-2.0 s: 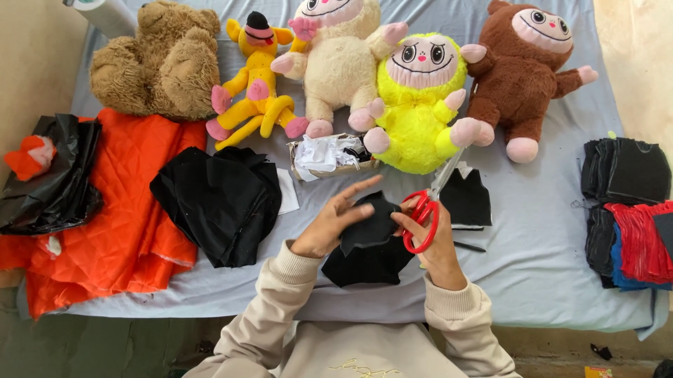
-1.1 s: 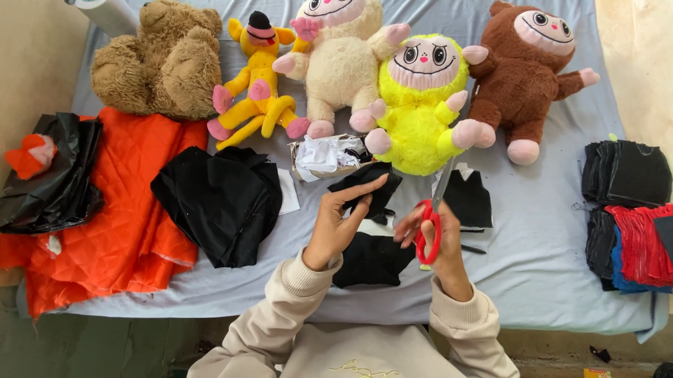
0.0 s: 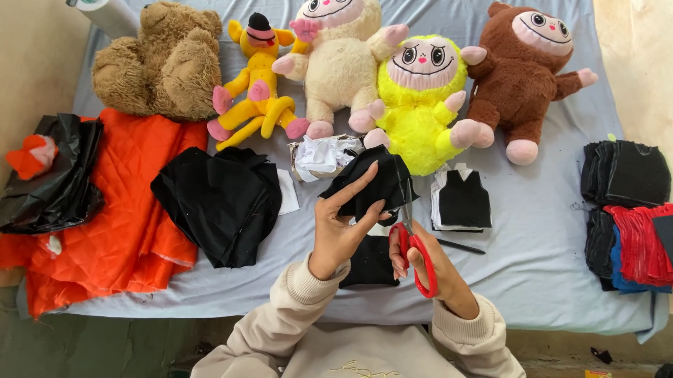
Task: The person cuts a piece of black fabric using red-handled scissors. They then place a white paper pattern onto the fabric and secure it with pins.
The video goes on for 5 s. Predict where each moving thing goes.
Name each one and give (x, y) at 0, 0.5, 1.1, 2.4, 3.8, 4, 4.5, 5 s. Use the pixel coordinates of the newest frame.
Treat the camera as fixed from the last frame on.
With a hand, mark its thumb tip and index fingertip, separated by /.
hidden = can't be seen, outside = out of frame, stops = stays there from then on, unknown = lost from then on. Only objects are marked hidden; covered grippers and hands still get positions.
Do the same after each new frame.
right hand: (410, 251)/(389, 248) (406, 251)/(393, 248) (408, 246)/(397, 245) (408, 239)/(400, 248) (409, 243)/(400, 245) (408, 242)/(399, 246) (410, 239)/(398, 242) (411, 237)/(398, 242)

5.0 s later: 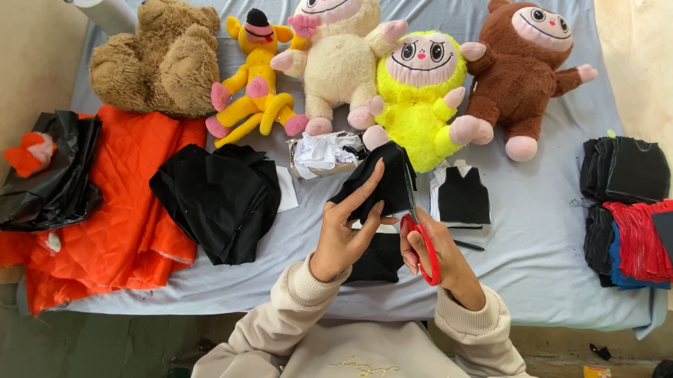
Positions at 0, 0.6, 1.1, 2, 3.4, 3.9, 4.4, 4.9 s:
right hand: (409, 233)/(397, 239) (407, 230)/(396, 238) (406, 228)/(397, 238) (409, 235)/(394, 237) (406, 235)/(384, 230) stops

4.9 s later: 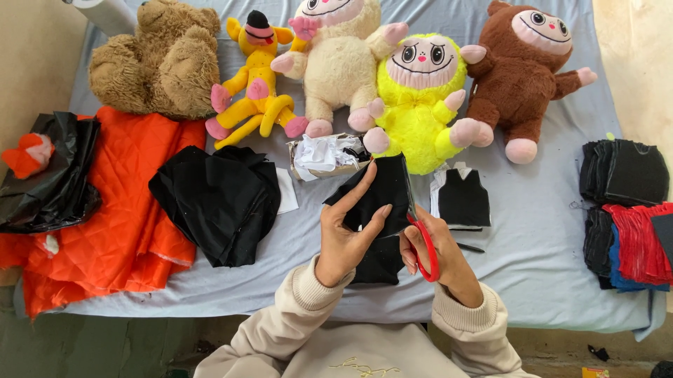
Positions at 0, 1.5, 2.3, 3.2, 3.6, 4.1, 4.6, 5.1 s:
red-handled scissors: (416, 225) (421, 225) (421, 223) (415, 217) (396, 237) stops
vest-shaped black fabric piece: (377, 195) (379, 203) (380, 206) (366, 204) (354, 241) (414, 228) (460, 196) (462, 197)
left hand: (387, 204)/(373, 162) (393, 213)/(380, 167) (393, 218)/(382, 173) (378, 211)/(366, 165) (367, 240)/(360, 174) (355, 211)/(336, 174) (341, 204)/(334, 181) (342, 204)/(336, 183)
right hand: (406, 226)/(390, 230) (412, 234)/(389, 220) (416, 227)/(394, 228) (407, 224)/(403, 230) (390, 238)/(398, 232) (425, 224)/(416, 223) (478, 200)/(470, 186) (482, 203)/(472, 182)

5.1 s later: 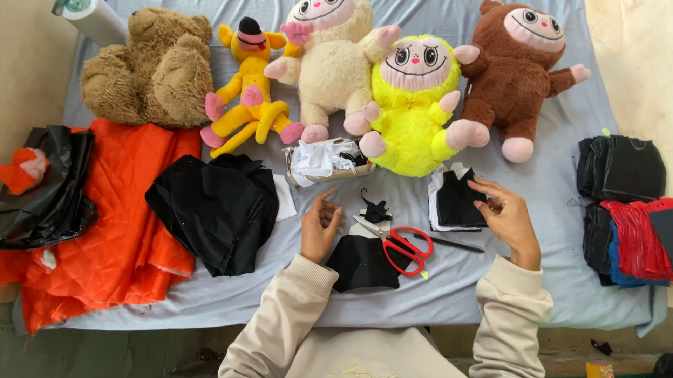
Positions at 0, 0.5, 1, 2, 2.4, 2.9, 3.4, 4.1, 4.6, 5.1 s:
red-handled scissors: (395, 243) (395, 243) (395, 243) (392, 242) (390, 242) (402, 238) (408, 239) (403, 234) (429, 252) (454, 254)
larger black fabric piece: (363, 264) (363, 264) (363, 264) (360, 269) (347, 268) (313, 221) (322, 236) (325, 231) (338, 235) (341, 235)
small black fabric scraps: (375, 211) (375, 211) (375, 211) (375, 211) (375, 211) (375, 211) (375, 211) (375, 211) (375, 211) (397, 194)
left hand: (340, 210)/(333, 189) (340, 210)/(338, 193) (340, 210)/(340, 195) (363, 247)/(346, 240) (355, 234)/(347, 241) (296, 201)/(293, 201) (324, 208)/(331, 194) (321, 210)/(323, 189) (333, 215)/(331, 191) (403, 211)/(411, 193)
right hand: (480, 205)/(469, 184) (475, 204)/(483, 181) (452, 206)/(451, 181) (395, 251)/(398, 225) (394, 259)/(398, 226) (402, 257)/(420, 235) (372, 257)/(370, 246) (387, 263)/(398, 230) (429, 289)/(424, 243) (458, 288)/(454, 246)

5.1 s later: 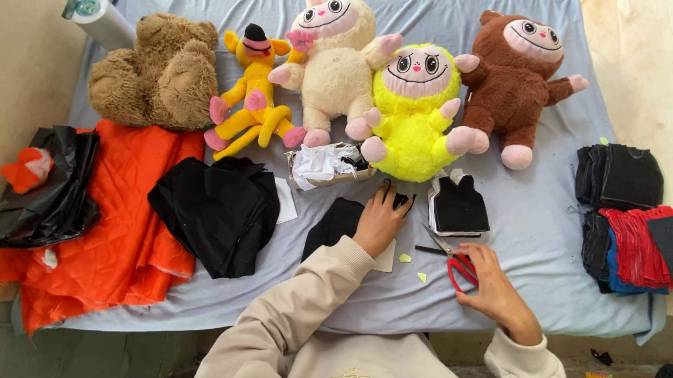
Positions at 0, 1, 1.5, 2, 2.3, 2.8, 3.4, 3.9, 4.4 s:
red-handled scissors: (454, 260) (466, 252) (470, 261) stops
larger black fabric piece: (330, 229) (330, 229) (330, 229) (338, 239) (336, 239) (337, 236) (336, 230) (357, 221) (358, 235)
white paper vest pattern: (385, 257) (385, 257) (385, 257) (379, 244) (373, 241) (402, 227) (415, 224) (395, 245) (409, 230)
small black fabric scraps: (399, 198) (350, 154) (355, 158) stops
left hand: (403, 217)/(411, 199) (368, 163)/(359, 168) (353, 178)/(359, 166) (333, 233)/(313, 220) (330, 238)/(321, 234) (318, 215)/(323, 218) (329, 224)/(340, 207) (347, 242)/(364, 216) (357, 247)/(357, 205)
right hand: (458, 295)/(454, 253) (451, 265)/(460, 249) (370, 265)/(392, 232) (373, 267)/(388, 227) (372, 255)/(390, 220) (414, 233)/(408, 229) (426, 232)/(410, 241) (412, 254)/(402, 241) (420, 237)/(402, 225)

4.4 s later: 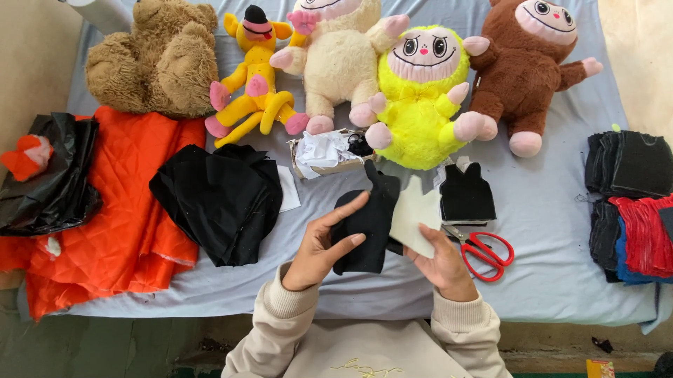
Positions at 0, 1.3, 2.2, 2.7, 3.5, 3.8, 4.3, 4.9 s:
larger black fabric piece: (365, 223) (349, 222) (337, 223) (353, 220) (339, 220) stops
white paper vest pattern: (416, 217) (418, 219) (381, 232) (412, 220) (367, 229) (361, 229) (360, 231) (367, 231)
left hand: (363, 235)/(363, 193) (319, 224)/(312, 201) (361, 187)/(363, 178) (352, 204)/(352, 189) (305, 194)/(300, 184) (302, 221)/(292, 211) (320, 205)/(324, 193) (319, 205)/(317, 177)
right hand: (426, 226)/(407, 213) (423, 228)/(430, 232) (389, 238)/(395, 241) (413, 228)/(424, 224) (379, 234)/(387, 249) (377, 228)/(388, 255) (364, 244)/(364, 225) (371, 251)/(382, 213)

